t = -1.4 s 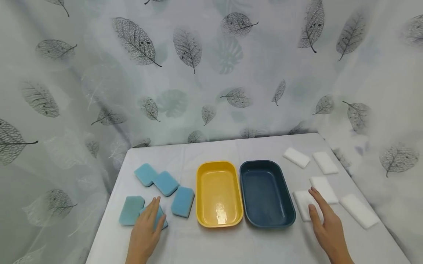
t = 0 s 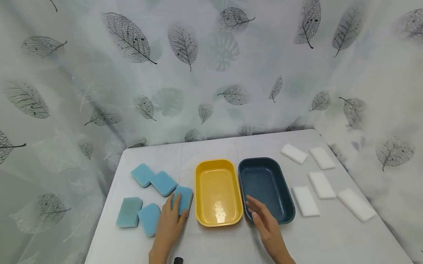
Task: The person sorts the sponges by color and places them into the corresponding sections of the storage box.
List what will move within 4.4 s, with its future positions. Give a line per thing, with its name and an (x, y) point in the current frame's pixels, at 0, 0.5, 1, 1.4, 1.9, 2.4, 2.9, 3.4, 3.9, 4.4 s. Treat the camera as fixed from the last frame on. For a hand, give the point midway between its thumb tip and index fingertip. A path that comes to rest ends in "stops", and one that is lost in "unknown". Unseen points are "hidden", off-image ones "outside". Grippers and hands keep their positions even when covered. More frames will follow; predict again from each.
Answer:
blue sponge: (183, 200) (184, 200) (181, 197) (183, 193) (201, 189) (217, 201) (221, 206) (218, 207) stops
left hand: (185, 201) (188, 201) (184, 199) (185, 195) (204, 192) (217, 203) (222, 207) (220, 207) (220, 206) (219, 195)
right hand: (253, 204) (243, 206) (239, 208) (233, 206) (235, 201) (237, 195) (237, 196) (236, 199) stops

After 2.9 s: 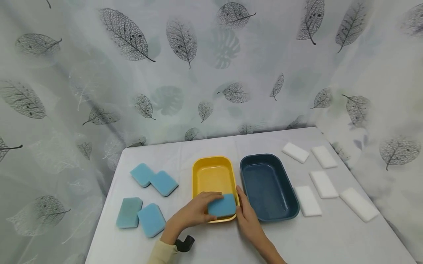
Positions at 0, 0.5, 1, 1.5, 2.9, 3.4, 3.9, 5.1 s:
left hand: (222, 208) (220, 208) (221, 206) (219, 195) (168, 181) (168, 182) (170, 181) (172, 180)

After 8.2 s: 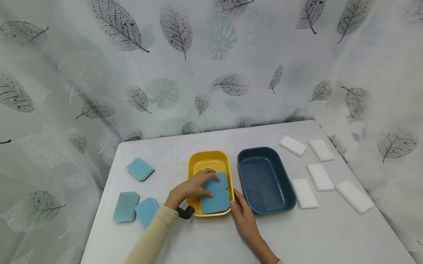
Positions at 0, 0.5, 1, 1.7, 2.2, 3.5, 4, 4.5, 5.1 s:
left hand: (218, 189) (219, 189) (223, 188) (218, 185) (221, 184) (222, 185) (222, 187) (223, 184) (206, 169)

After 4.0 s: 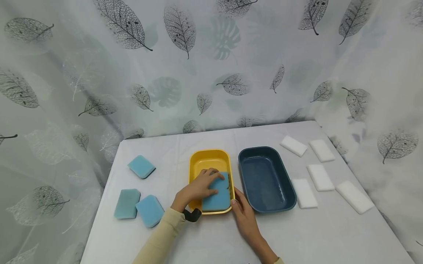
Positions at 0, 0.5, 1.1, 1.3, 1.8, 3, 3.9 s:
left hand: (223, 186) (224, 183) (208, 168) (197, 164) (174, 170) (155, 206) (151, 212)

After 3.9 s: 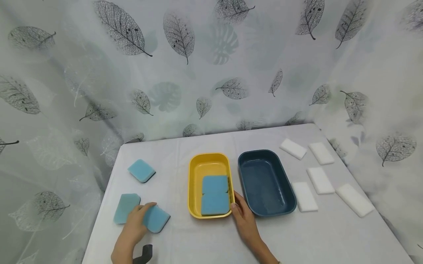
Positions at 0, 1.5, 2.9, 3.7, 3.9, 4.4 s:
blue sponge: (156, 219) (177, 187) (212, 165) stops
left hand: (150, 216) (176, 187) (209, 165) (209, 164) (209, 165) (211, 169)

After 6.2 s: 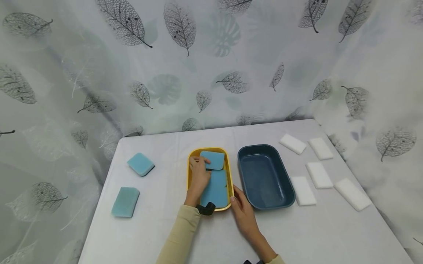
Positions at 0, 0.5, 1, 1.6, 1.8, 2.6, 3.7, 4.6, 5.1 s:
left hand: (211, 167) (211, 168) (209, 168) (211, 168) (211, 167) (210, 166) (193, 181) (136, 195) (130, 201)

